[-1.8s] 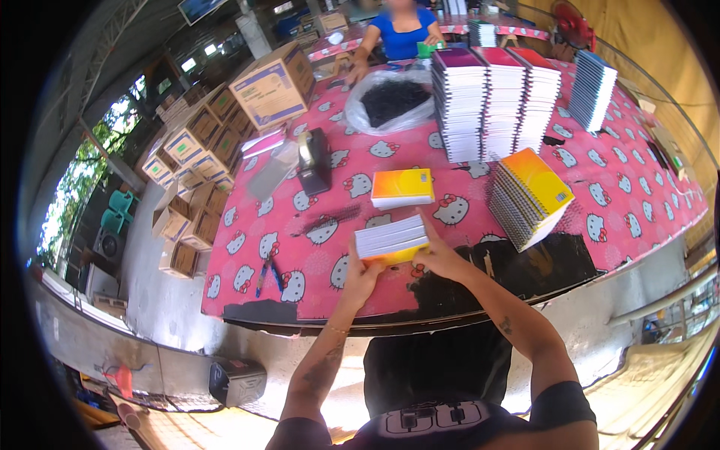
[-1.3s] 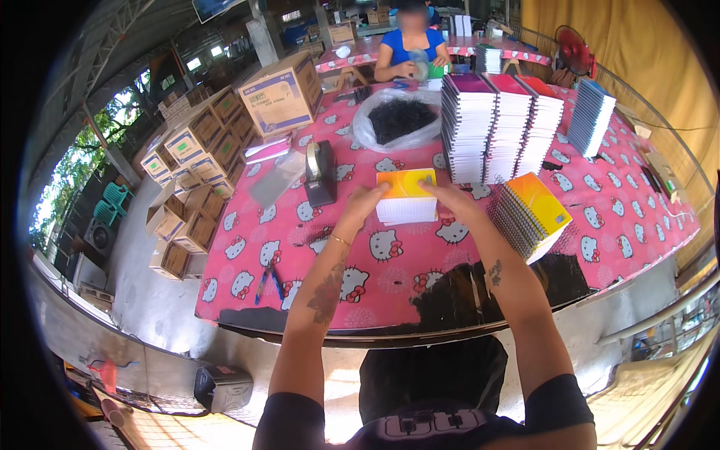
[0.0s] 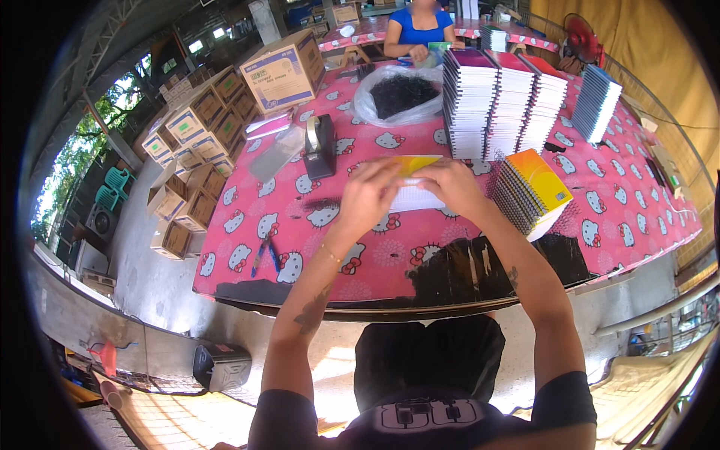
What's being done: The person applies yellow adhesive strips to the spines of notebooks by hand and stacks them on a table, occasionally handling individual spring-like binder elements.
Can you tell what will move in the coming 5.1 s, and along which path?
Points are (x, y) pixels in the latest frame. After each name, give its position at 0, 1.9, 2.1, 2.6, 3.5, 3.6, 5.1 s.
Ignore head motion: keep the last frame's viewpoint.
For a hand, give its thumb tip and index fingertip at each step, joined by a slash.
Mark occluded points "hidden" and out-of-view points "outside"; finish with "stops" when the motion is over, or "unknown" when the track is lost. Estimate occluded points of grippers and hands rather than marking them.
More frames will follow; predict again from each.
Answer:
yellow-orange notebook: (411, 168) (414, 148) (411, 150) (438, 261) (432, 260) (431, 261) (431, 276)
black spiral binding coil: hidden hidden hidden hidden (350, 207) (350, 207) (387, 257)
left hand: (398, 182)/(397, 167) (394, 154)/(399, 147) (389, 145)/(394, 138) (424, 262)/(423, 238) (345, 218)/(345, 209) (346, 218)/(345, 208) (403, 270)/(401, 261)
right hand: (422, 186)/(417, 174) (435, 158)/(446, 134) (428, 183)/(436, 155) (451, 257)/(457, 241) (440, 266)/(439, 253) (440, 266)/(438, 254) (442, 279)/(436, 269)

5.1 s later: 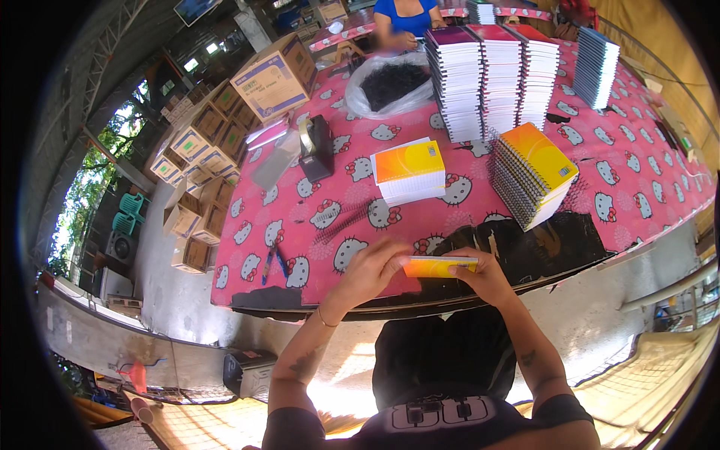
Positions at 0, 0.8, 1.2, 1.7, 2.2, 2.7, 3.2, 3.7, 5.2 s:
yellow-orange notebook: (439, 268) (438, 275) (437, 270) (435, 270) (434, 273) (429, 272) (418, 277) (431, 276) (431, 267)
black spiral binding coil: (390, 252) (402, 258) (407, 252) (408, 260) (407, 265) (404, 266) (403, 270) (408, 269) (416, 253)
left hand: (408, 264)/(405, 254) (430, 295)/(405, 260) (434, 281)/(407, 243) (409, 269)/(406, 261) (412, 268)/(407, 260) (412, 271)/(411, 258) (403, 277)/(401, 266) (409, 279)/(407, 257) (456, 294)/(431, 249)
right hand: (450, 270)/(444, 260) (449, 273)/(445, 262) (444, 274)/(439, 261) (445, 272)/(438, 262) (443, 276)/(437, 266) (440, 274)/(432, 263) (419, 274)/(416, 254) (440, 272)/(433, 258) (436, 277)/(431, 261)

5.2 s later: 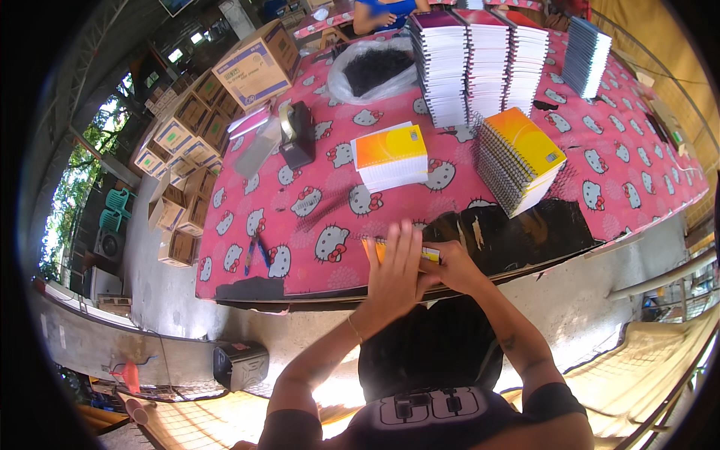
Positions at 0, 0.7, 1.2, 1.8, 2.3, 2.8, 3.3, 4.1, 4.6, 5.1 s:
yellow-orange notebook: (412, 254) (407, 261) (428, 259) (530, 138) (524, 137) stops
yellow-orange notebook: (390, 146) (390, 146) (390, 146) (390, 146) (386, 148) (409, 184) (432, 235) (427, 239) stops
black spiral binding coil: (395, 241) (407, 250) (429, 250) (515, 150) (507, 144) stops
black spiral binding coil: hidden hidden hidden hidden hidden hidden (322, 195) (357, 237) (366, 234) (367, 233)
left hand: (439, 282)/(411, 236) (425, 257)/(424, 248) (424, 259)/(424, 246) (502, 100)/(500, 85) (373, 175)/(379, 162) (389, 202)/(391, 185) (326, 193)/(326, 185) (379, 242)/(375, 226) (382, 239)/(381, 221) (387, 239)/(387, 222)
right hand: (417, 265)/(412, 248) (442, 256)/(438, 245) (441, 250)/(443, 244) (539, 127)/(537, 102) (475, 212)/(475, 176) (457, 234)/(468, 193) (439, 239)/(443, 218) (435, 244)/(429, 231) stops

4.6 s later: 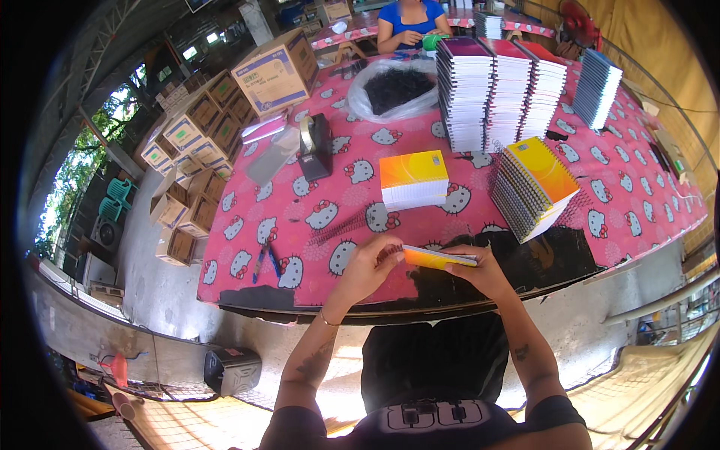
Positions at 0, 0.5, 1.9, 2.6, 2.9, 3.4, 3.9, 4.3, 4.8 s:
yellow-orange notebook: (439, 259) (438, 261) (442, 270) (439, 271) (439, 268) (437, 266) (434, 276) (422, 271) (439, 278)
black spiral binding coil: (385, 251) (386, 250) (412, 258) (417, 260) (417, 255) (420, 255) (421, 266) (418, 258) (437, 270)
left hand: (400, 257)/(400, 240) (405, 258)/(407, 242) (436, 284)/(418, 246) (422, 266)/(419, 259) (433, 280)/(422, 242) (444, 279)/(418, 238) (454, 287)/(425, 242) (460, 312)/(445, 267) (451, 276)/(451, 262)
right hand: (447, 268)/(442, 254) (446, 266)/(441, 253) (446, 276)/(440, 262) (447, 275)/(440, 261) (445, 272)/(440, 258) (442, 273)/(437, 257) (437, 282)/(432, 265) (439, 281)/(433, 264) (449, 284)/(448, 268)

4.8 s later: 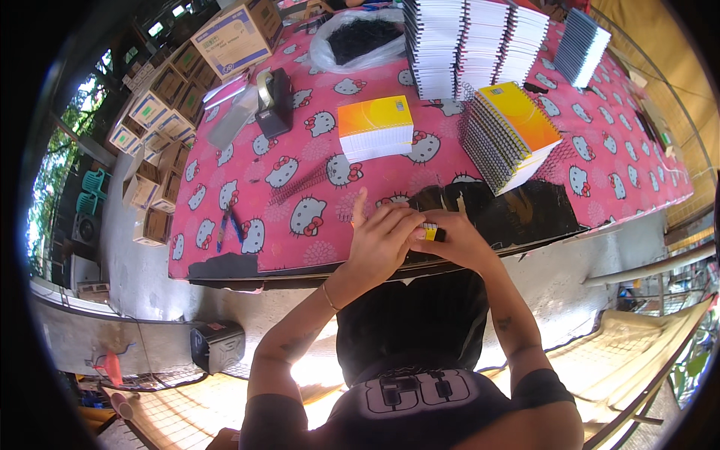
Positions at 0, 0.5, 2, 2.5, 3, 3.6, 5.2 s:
yellow-orange notebook: (407, 233) (415, 234) (532, 116) (516, 102) (524, 113) stops
black spiral binding coil: (405, 224) (416, 225) (513, 123) (500, 113) (507, 118) stops
left hand: (420, 230)/(420, 216) (417, 234)/(418, 219) (494, 122)/(510, 112) (495, 68)/(486, 73) (479, 48)/(474, 73) (505, 103)/(476, 102) (382, 128)/(384, 122)
right hand: (419, 239)/(417, 222) (440, 224)/(443, 219) (531, 165)/(546, 144) (514, 122)/(518, 119) (562, 145)/(563, 117) (557, 80)/(546, 79) (439, 182)/(434, 164)

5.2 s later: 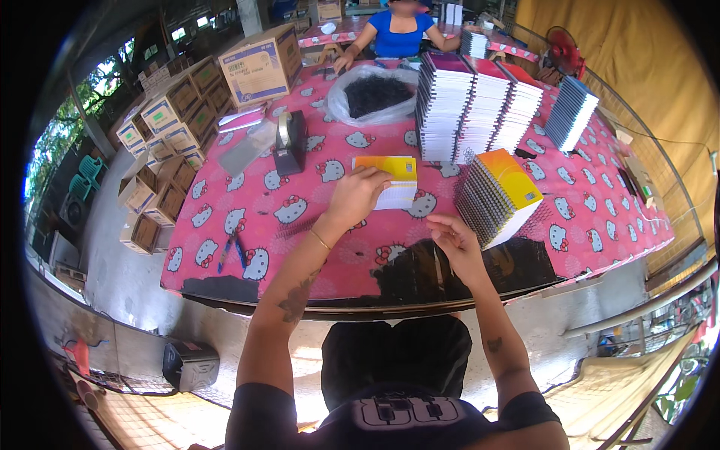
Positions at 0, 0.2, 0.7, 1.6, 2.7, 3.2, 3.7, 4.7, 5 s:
yellow-orange notebook: (386, 169) (381, 169) (410, 251) (404, 250) (412, 261) (408, 269) (406, 269) (393, 266) (406, 268)
black spiral binding coil: hidden hidden hidden (341, 242) (364, 239) (384, 249) (391, 251) (381, 255) (395, 258)
left hand: (387, 184)/(389, 178) (373, 169)/(377, 159) (402, 260)/(397, 229) (359, 250)/(361, 238) (391, 283)/(376, 245) (402, 287)/(382, 244) (406, 285)/(390, 242) (424, 301)/(411, 252) (414, 272)/(413, 256)
right hand: (433, 235)/(430, 219) (421, 234)/(419, 214) (421, 253)/(426, 242) (412, 255)/(409, 245) (418, 260)/(416, 251) (409, 271)/(407, 260) (406, 269)/(403, 258) (403, 275)/(401, 262) (409, 276)/(409, 264)

